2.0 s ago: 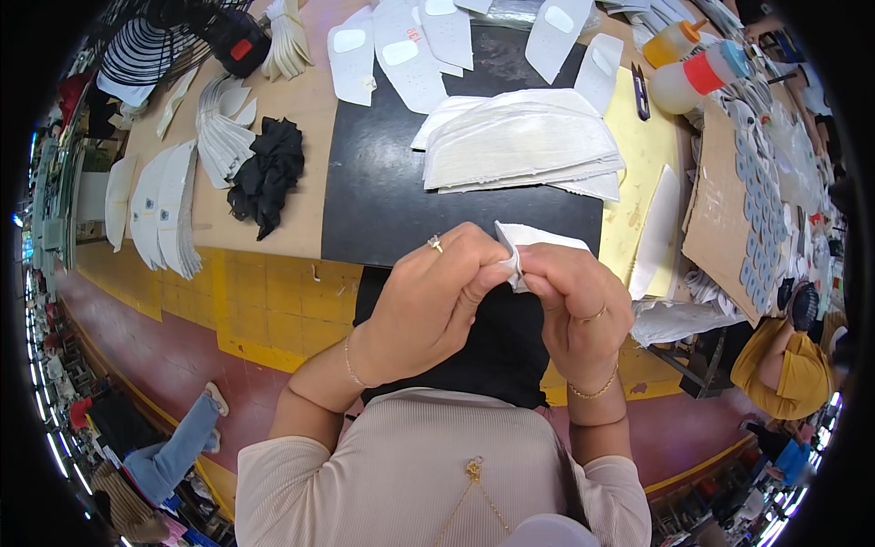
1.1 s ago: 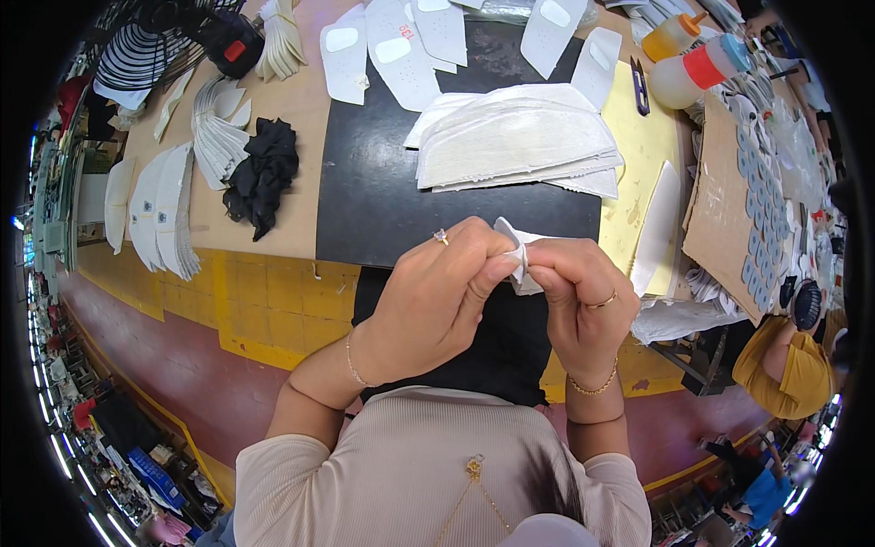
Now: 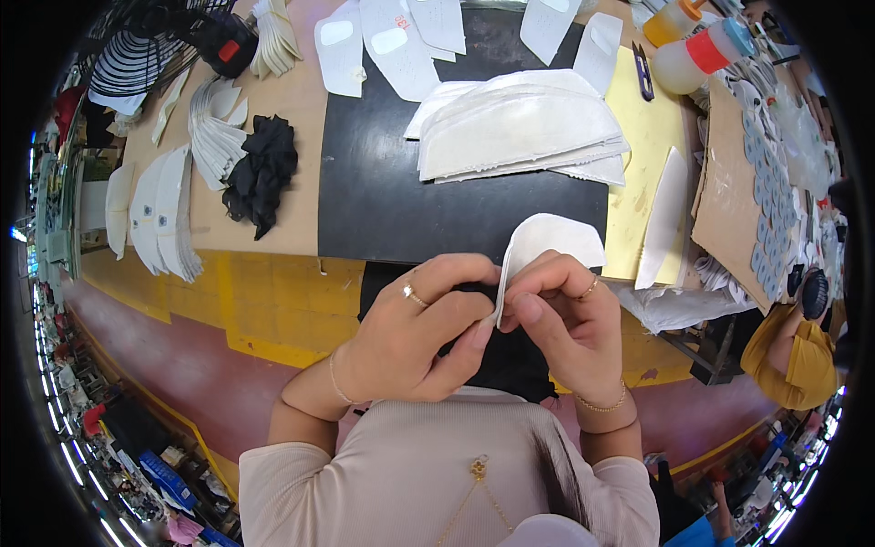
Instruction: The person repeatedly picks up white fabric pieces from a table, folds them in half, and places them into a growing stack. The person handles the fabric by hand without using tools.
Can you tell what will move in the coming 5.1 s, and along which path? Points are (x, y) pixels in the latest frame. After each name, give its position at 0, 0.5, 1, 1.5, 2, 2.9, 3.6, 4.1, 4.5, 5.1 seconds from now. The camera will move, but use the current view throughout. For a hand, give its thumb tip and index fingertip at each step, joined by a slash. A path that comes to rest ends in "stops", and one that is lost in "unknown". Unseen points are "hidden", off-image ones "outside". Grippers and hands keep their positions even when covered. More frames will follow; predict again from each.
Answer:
white perforated fabric piece: (533, 243) (536, 252) (537, 252) (539, 252) (529, 242) (550, 249) (544, 247) (522, 245) (547, 261) (518, 294)
cream fabric lining piece: (544, 239) (545, 247) (546, 247) (548, 247) (543, 240) (532, 252) (524, 255) (522, 245) (542, 267) (513, 300)
left hand: (484, 322)/(485, 310) (473, 345)/(478, 327) (474, 340)/(481, 326) (480, 345)/(486, 326) (482, 311)/(474, 293) (459, 301)/(484, 277) (463, 311)/(486, 282) (461, 297)/(472, 262) (459, 322)/(469, 285) (498, 271)/(505, 239)
right hand: (516, 301)/(511, 298) (499, 318)/(506, 318) (499, 324)/(508, 315) (502, 322)/(510, 316) (487, 307)/(494, 300) (492, 295)/(486, 295) (490, 301)/(485, 298) (483, 304)/(486, 300) (565, 267)/(570, 241) (555, 293)/(553, 278)

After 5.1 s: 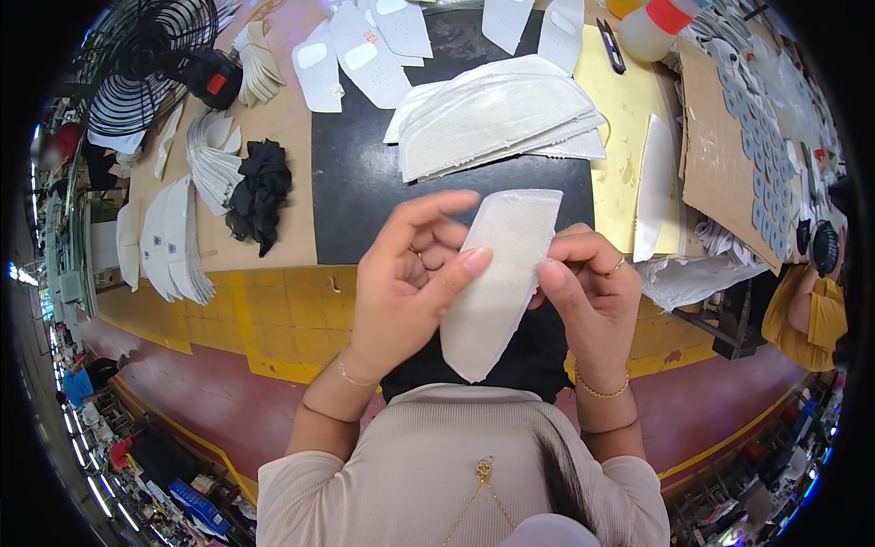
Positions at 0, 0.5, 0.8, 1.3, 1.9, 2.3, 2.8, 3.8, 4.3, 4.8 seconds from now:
white perforated fabric piece: (503, 273) (508, 260) (516, 241) (513, 235) (512, 225) (526, 222) (529, 217) (509, 249) (503, 257) (454, 272)
cream fabric lining piece: (499, 280) (502, 267) (512, 254) (509, 252) (513, 256) (524, 243) (513, 243) (512, 278) (514, 279) (446, 294)
left hand: (479, 252)/(484, 222) (509, 289)/(523, 225) (508, 289)/(527, 227) (505, 290)/(520, 230) (485, 246)/(488, 233) (503, 247)/(502, 240) (520, 244)/(502, 231) (501, 261)/(492, 257) (497, 276)/(498, 271) (452, 324)/(441, 291)
right hand: (540, 268)/(538, 255) (541, 254)/(534, 246) (549, 248)/(540, 243) (548, 249)/(541, 248) (530, 261)/(536, 260) (537, 235)/(537, 226) (531, 239)/(532, 247) (554, 246)/(535, 267) (530, 266)/(524, 276) (464, 300)/(468, 294)

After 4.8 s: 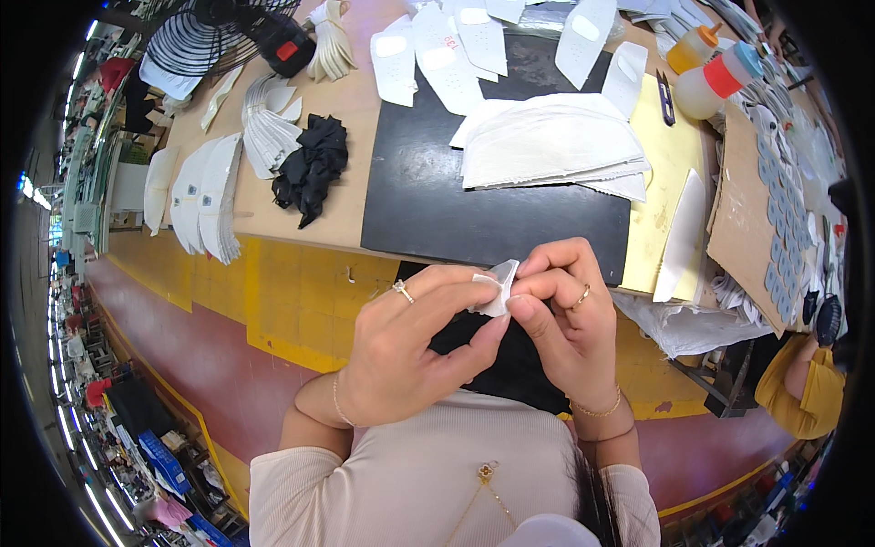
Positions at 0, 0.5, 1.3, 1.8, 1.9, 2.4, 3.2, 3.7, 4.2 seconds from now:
white perforated fabric piece: (503, 276) (495, 279) (512, 275) (505, 286) (507, 291) (546, 282) (597, 261) (565, 256) (545, 250)
cream fabric lining piece: (492, 295) (495, 294) (514, 296) (492, 298) (486, 296) (456, 260) (542, 247) (472, 231) (125, 185)
left hand: (491, 324)/(491, 291) (469, 314)/(475, 298) (493, 314)/(498, 295) (480, 301)/(474, 297) (467, 289)/(460, 292) (386, 240)/(385, 250) (530, 230)/(532, 202) (410, 205)/(420, 187) (100, 188)/(93, 181)
right hand: (508, 303)/(510, 299) (492, 309)/(500, 304) (512, 306)/(524, 297) (509, 312)/(522, 314) (519, 310)/(533, 315) (601, 300)/(602, 296) (566, 296)/(579, 259) (538, 303)/(567, 258) (548, 302)/(574, 256)

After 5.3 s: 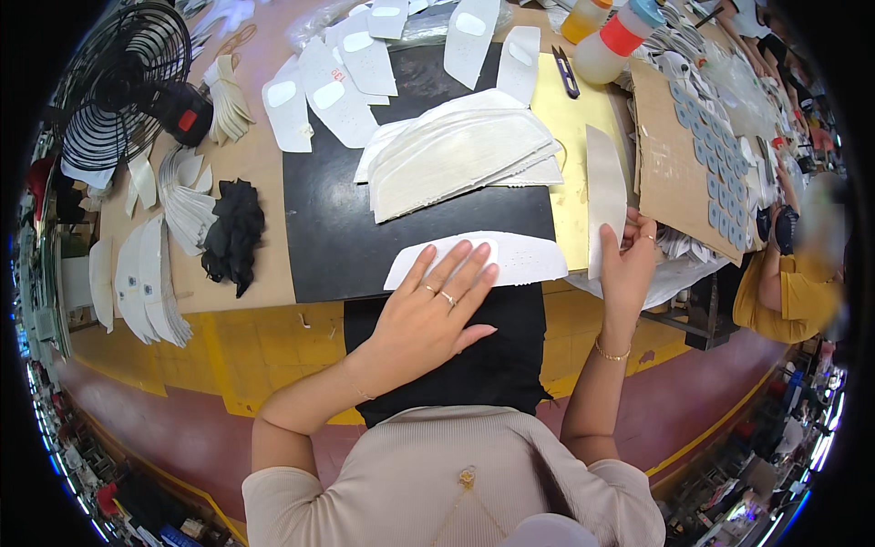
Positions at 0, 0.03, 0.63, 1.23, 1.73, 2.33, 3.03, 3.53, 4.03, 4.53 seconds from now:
white perforated fabric piece: (481, 258) (481, 258) (481, 258) (481, 258) (481, 258) (481, 258) (481, 258) (481, 258) (481, 258) (443, 266)
cream fabric lining piece: (606, 198) (605, 202) (479, 267) (472, 262) (475, 262) (475, 265) (479, 258) (470, 258) (470, 258) (453, 268)
left hand: (481, 331)/(496, 268) (480, 331)/(494, 268) (391, 273)/(396, 259) (399, 272)/(396, 282) (403, 270)/(395, 285) (404, 274)/(393, 287) (411, 287)/(396, 257) (451, 308)/(447, 242) (406, 298)/(395, 241) (411, 297)/(429, 286)
right hand: (605, 227)/(619, 216) (607, 230)/(621, 220) (544, 265)/(547, 236) (553, 250)/(561, 255) (555, 254)/(563, 261) (553, 255)/(563, 263) (520, 275)/(538, 222) (511, 310)/(529, 242) (458, 310)/(462, 239) (452, 294)/(440, 245)

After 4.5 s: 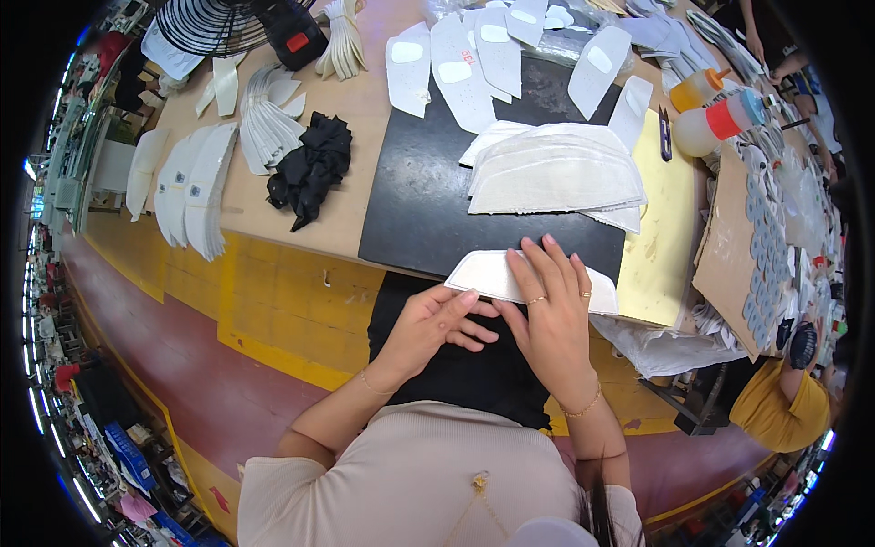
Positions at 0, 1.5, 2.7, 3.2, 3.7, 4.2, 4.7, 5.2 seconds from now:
white perforated fabric piece: (506, 273) (552, 162) hidden hidden hidden hidden hidden hidden
cream fabric lining piece: (517, 279) (557, 164) hidden (553, 179) stops
cream fabric lining piece: hidden (726, 368) (721, 332) (590, 325) (548, 271) (544, 265) (543, 266) (543, 257)
white perforated fabric piece: (597, 71) (597, 71) (722, 158) (540, 261) (542, 245) stops
left hand: (467, 293)/(483, 288) (497, 170)/(490, 168) (745, 147)/(762, 136) (488, 276)/(483, 237) (474, 257)/(469, 274) (475, 253)/(457, 270) (476, 252)/(456, 266) (488, 279)/(489, 229)
right hand: (504, 303)/(513, 253) (762, 420)/(775, 408) (717, 337)/(748, 321) (602, 328)/(609, 296) (613, 291)/(613, 308) (602, 283)/(608, 305) (602, 284)/(610, 305) (557, 297)/(588, 246)

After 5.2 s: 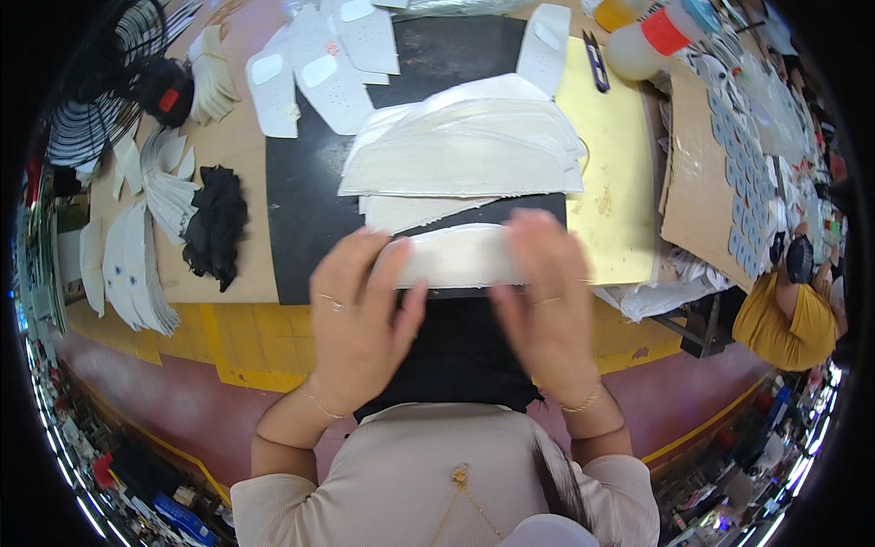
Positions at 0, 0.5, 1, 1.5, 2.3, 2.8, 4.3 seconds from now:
cream fabric lining piece: (462, 258) (470, 260) (470, 260) (456, 273) (443, 303) (467, 314) (502, 175)
white perforated fabric piece: (462, 235) (462, 235) (462, 235) (457, 267) (445, 296) (470, 309) (499, 161)
left hand: (415, 291)/(395, 241) (441, 317)/(435, 242) (451, 309)/(434, 239) (438, 288)/(427, 230) (411, 279)/(429, 270) (437, 292)/(468, 298) (389, 143)/(406, 149)
right hand: (498, 289)/(517, 228) (515, 307)/(541, 240) (480, 262)/(480, 216) (481, 267)/(487, 233) (457, 301)/(445, 277) (471, 320)/(453, 327) (770, 411)/(780, 407)

